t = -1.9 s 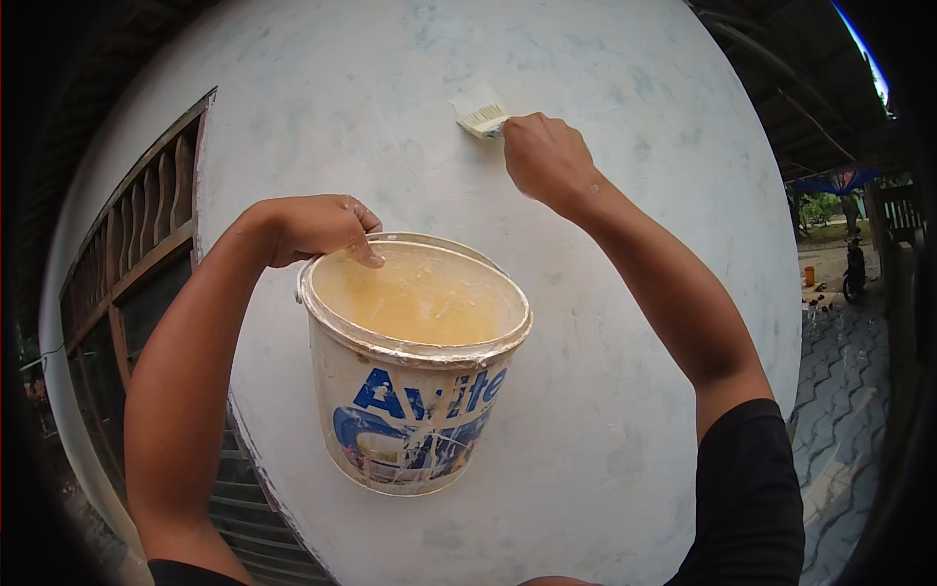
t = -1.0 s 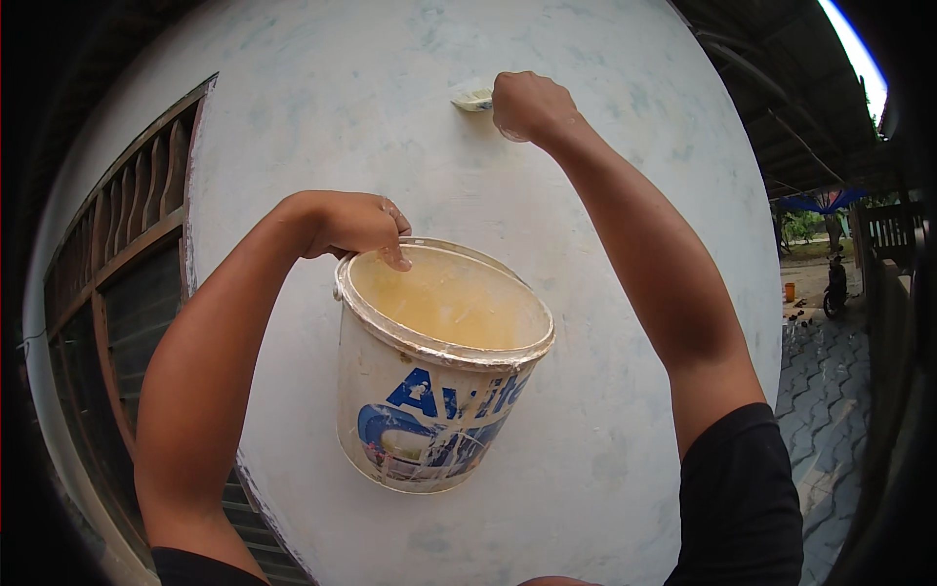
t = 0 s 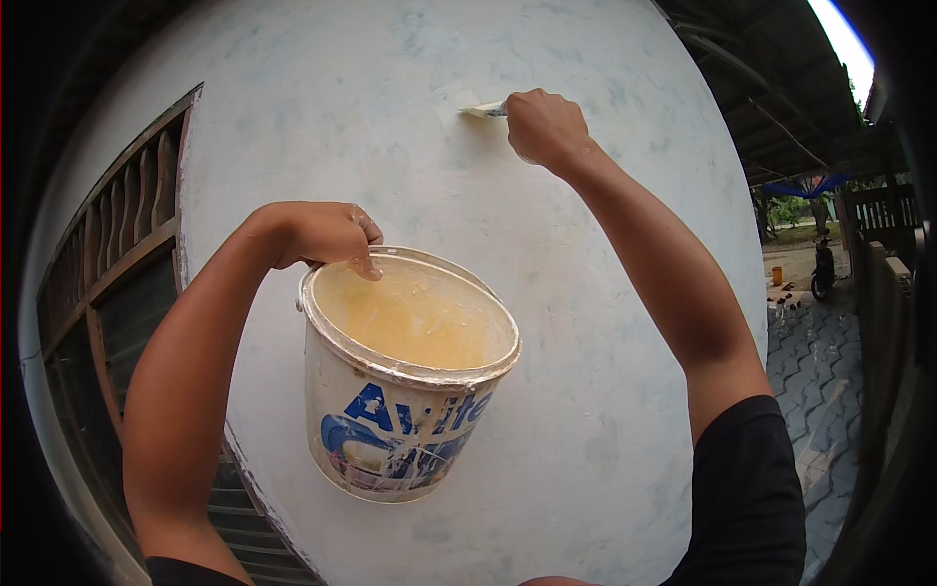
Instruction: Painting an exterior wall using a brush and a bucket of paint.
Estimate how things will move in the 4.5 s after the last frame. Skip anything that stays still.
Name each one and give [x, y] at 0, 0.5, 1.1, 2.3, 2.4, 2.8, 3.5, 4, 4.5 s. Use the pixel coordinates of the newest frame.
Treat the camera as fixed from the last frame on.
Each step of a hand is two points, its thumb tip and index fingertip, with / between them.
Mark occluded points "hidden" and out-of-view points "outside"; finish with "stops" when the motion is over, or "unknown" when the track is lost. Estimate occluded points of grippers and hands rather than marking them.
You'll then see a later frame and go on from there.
white plastic paint bucket: [406, 369] [405, 380] [411, 381] [405, 456] [408, 461] [455, 466] [595, 472] [613, 460] [613, 432]
blue-handled paintbrush: [495, 108] [523, 128] [501, 134] [505, 212] [510, 277] [572, 348] [597, 471] [612, 455] [674, 388]
left hand: [369, 282]/[364, 278] [373, 295]/[364, 294] [377, 305]/[369, 301] [373, 388]/[362, 380] [377, 396]/[365, 388] [413, 401]/[402, 389] [566, 398]/[581, 374] [582, 393]/[593, 369] [571, 373]/[553, 362]
right hand: [534, 139]/[525, 140] [566, 159]/[562, 164] [530, 170]/[524, 173] [540, 253]/[530, 226] [548, 318]/[530, 281] [626, 359]/[615, 351] [649, 455]/[643, 458] [667, 442]/[660, 445] [715, 385]/[711, 389]

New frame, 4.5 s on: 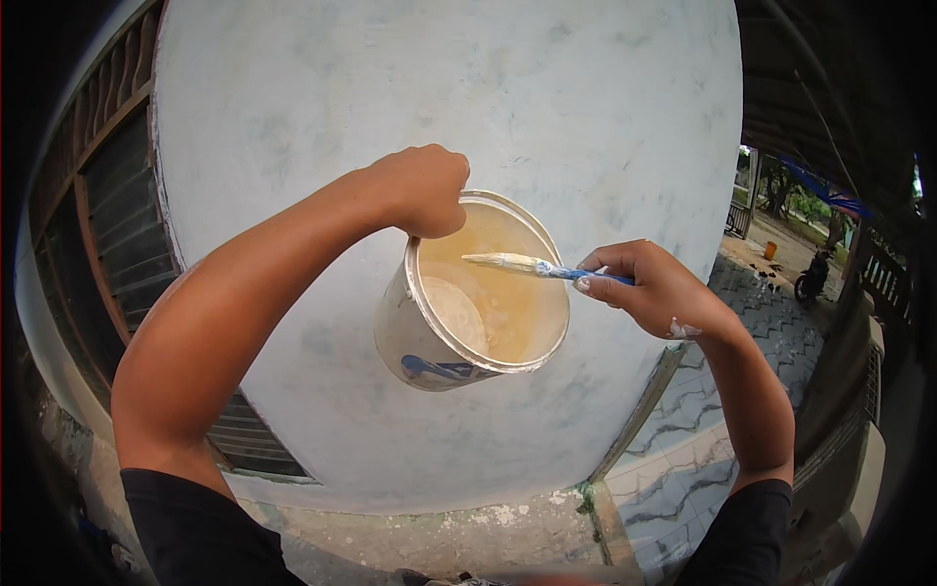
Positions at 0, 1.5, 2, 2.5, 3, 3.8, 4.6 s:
white plastic paint bucket: [473, 290] [462, 179] [470, 161] [476, 157] [481, 164] [483, 174] [468, 170]
blue-handled paintbrush: [542, 268] outside [616, 1] [608, 16] [589, 0] [652, 39] [622, 58]
left hand: [440, 217]/[434, 204] [453, 100]/[451, 97] [464, 88]/[462, 81] [472, 81]/[463, 77] [477, 89]/[470, 79] [490, 97]/[486, 86] [477, 100]/[468, 87]
right hand: [586, 285]/[587, 290] [644, 7]/[639, 7] [652, 11]/[646, 9] [644, 26]/[635, 23] [616, 28]/[608, 26] [687, 69]/[674, 57] [627, 88]/[626, 91]

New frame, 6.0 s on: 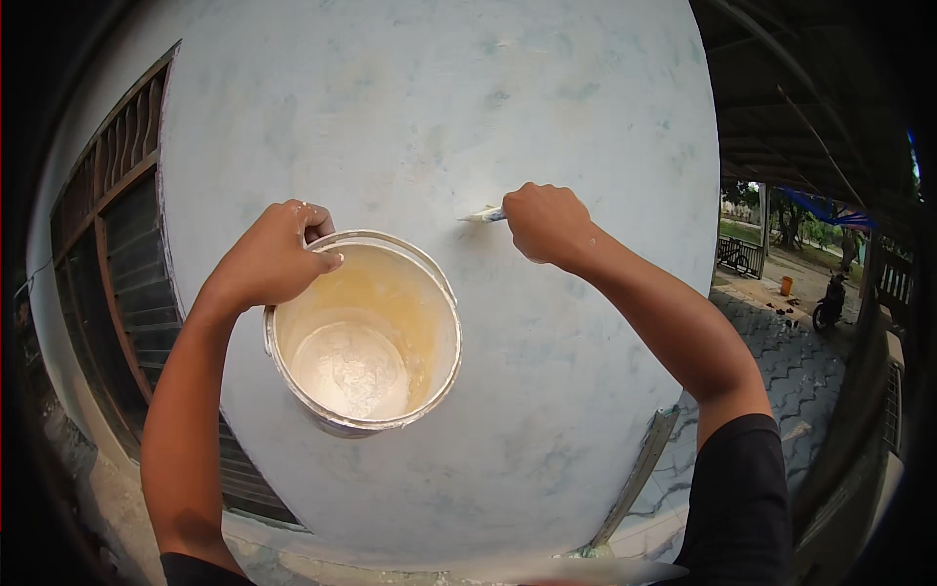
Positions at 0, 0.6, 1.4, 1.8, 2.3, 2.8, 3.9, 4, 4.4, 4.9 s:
white plastic paint bucket: [363, 334] [440, 513] [425, 525] [428, 538] [436, 544] [524, 500] [589, 279] stops
blue-handled paintbrush: [492, 215] [515, 516] [453, 523] [436, 545] [478, 545] [594, 458] [653, 162] [673, 135] [657, 177] [669, 210]
left hand: [324, 271]/[315, 262] [388, 504]/[377, 505] [402, 531]/[396, 530] [401, 539]/[396, 538] [408, 539]/[401, 536] [492, 457]/[483, 453] [579, 208]/[566, 199] [583, 207]/[570, 198] stops
right hand: [532, 223]/[529, 230] [545, 537]/[532, 514] [474, 536]/[472, 533] [455, 550]/[450, 543] [505, 566]/[494, 560] [615, 486]/[599, 493] [683, 182]/[673, 174] [695, 159]/[688, 155] [689, 187]/[685, 189] [695, 222]/[692, 225]

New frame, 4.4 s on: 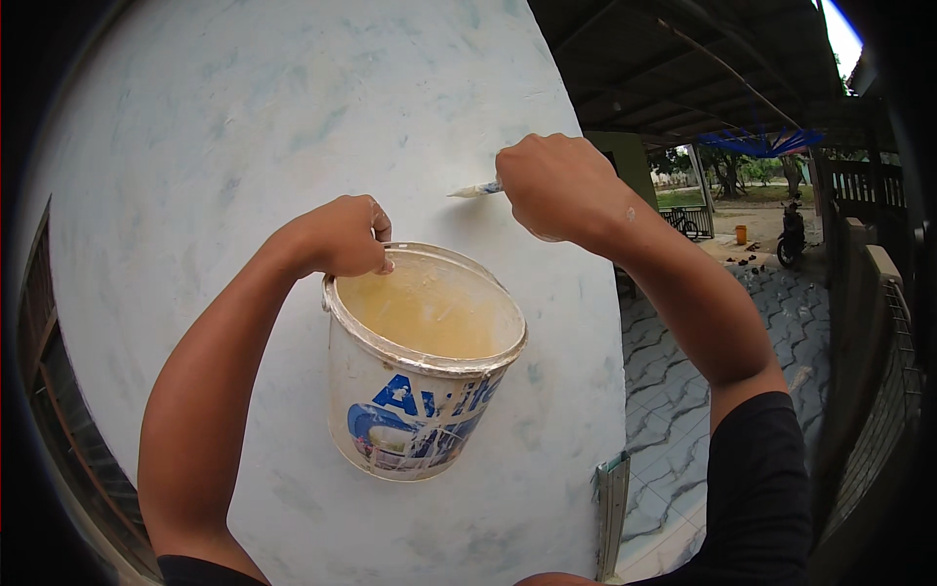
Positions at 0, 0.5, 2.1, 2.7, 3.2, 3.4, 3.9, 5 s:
white plastic paint bucket: [420, 357] [425, 358] [365, 383] [325, 391] [327, 390] [327, 381] [322, 395] [327, 476]
blue-handled paintbrush: [486, 189] [532, 225] [482, 136] [435, 222] [433, 215] [447, 134] [424, 284] [336, 477]
left hand: [382, 270]/[369, 263] [380, 270]/[369, 264] [294, 294]/[289, 281] [259, 301]/[257, 287] [257, 302]/[254, 282] [266, 301]/[263, 283] [259, 319]/[253, 303] [275, 409]/[279, 393]
right hand: [539, 184]/[537, 189] [574, 229]/[573, 233] [515, 126]/[516, 128] [484, 212]/[482, 212] [482, 219]/[482, 225] [494, 146]/[496, 151] [480, 281]/[473, 279] [381, 468]/[384, 474]

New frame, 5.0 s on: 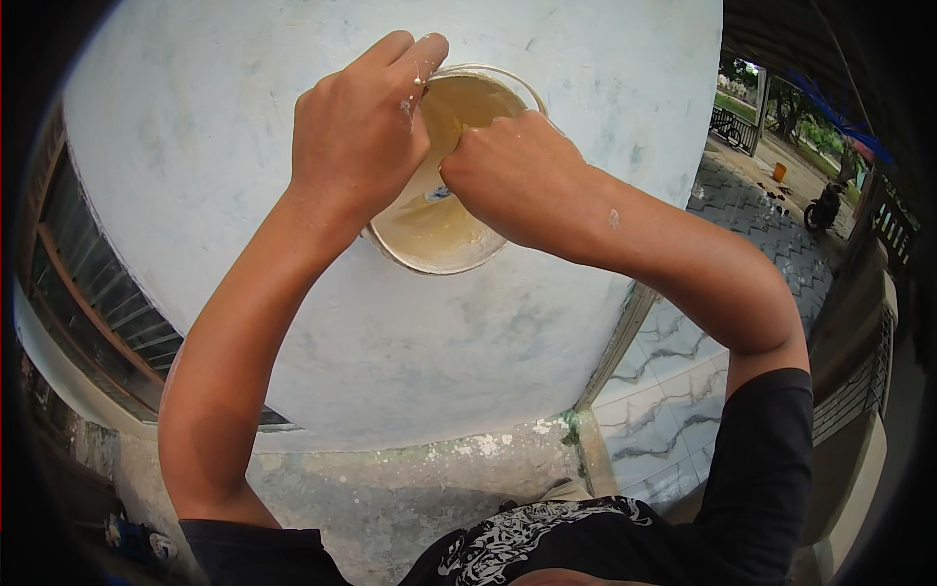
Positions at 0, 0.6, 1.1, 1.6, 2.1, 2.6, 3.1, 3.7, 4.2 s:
white plastic paint bucket: [447, 179] [476, 207] [480, 226] [489, 222] [484, 180] [444, 196] [475, 170] [455, 139] [469, 136]
blue-handled paintbrush: [438, 193] [476, 226] [480, 241] [507, 223] [564, 197] [598, 74] outside outside outside
left hand: [398, 96]/[420, 72] [436, 119]/[470, 98] [463, 147]/[491, 129] [461, 147]/[496, 127] [439, 106]/[447, 87] [424, 97]/[417, 82] [442, 62]/[434, 37] [423, 34]/[423, 15] [440, 19]/outside
right hand: [499, 184]/[499, 193] [522, 220]/[523, 225] [525, 235]/[527, 242] [568, 222]/[571, 225] [617, 212]/[617, 204] [654, 112]/[651, 138] outside outside [663, 1]/[653, 1]

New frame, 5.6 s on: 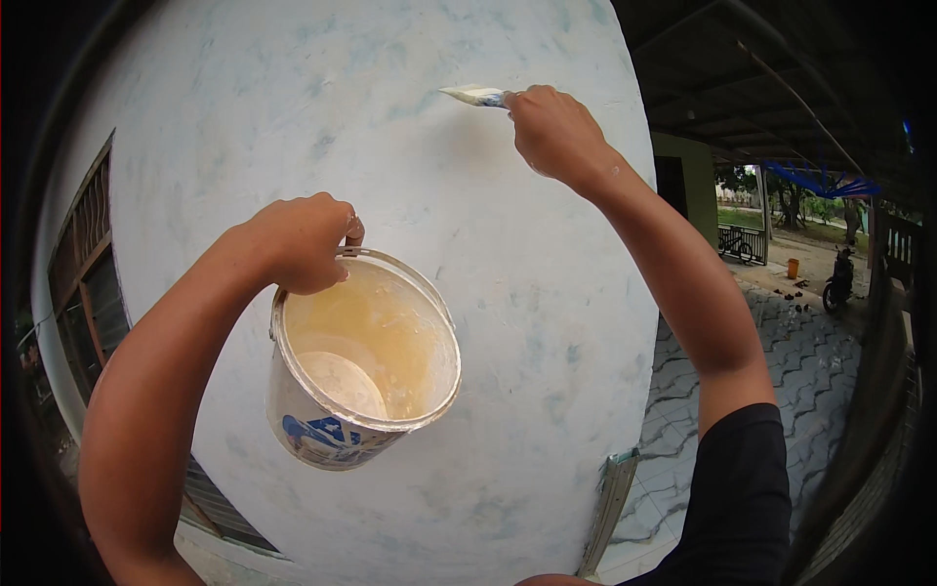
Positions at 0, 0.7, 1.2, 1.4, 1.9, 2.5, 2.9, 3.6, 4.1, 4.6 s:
white plastic paint bucket: [363, 357] [369, 358] [359, 452] [379, 505] [381, 540] [367, 544] [329, 521] [321, 527] [323, 547] [362, 495]
blue-handled paintbrush: [490, 98] [480, 70] [441, 334] [451, 433] [432, 478] [399, 511] [376, 533] [345, 542] [356, 530] [416, 467]
left hand: [331, 278]/[338, 254] [334, 282]/[336, 263] [300, 424]/[291, 421] [324, 497]/[314, 497] [336, 551]/[325, 547] [359, 577]/[339, 558] [353, 571]/[297, 550] [349, 580]/[289, 558] [340, 581]/[295, 568] [353, 533]/[322, 503]
right hand: [531, 129]/[526, 127] [512, 98]/[508, 102] [479, 348]/[473, 336] [462, 456]/[455, 430] [424, 517]/[423, 499] [417, 528]/[403, 506] [411, 543]/[391, 529] [366, 549]/[355, 540] [387, 538]/[375, 529] [441, 481]/[429, 467]

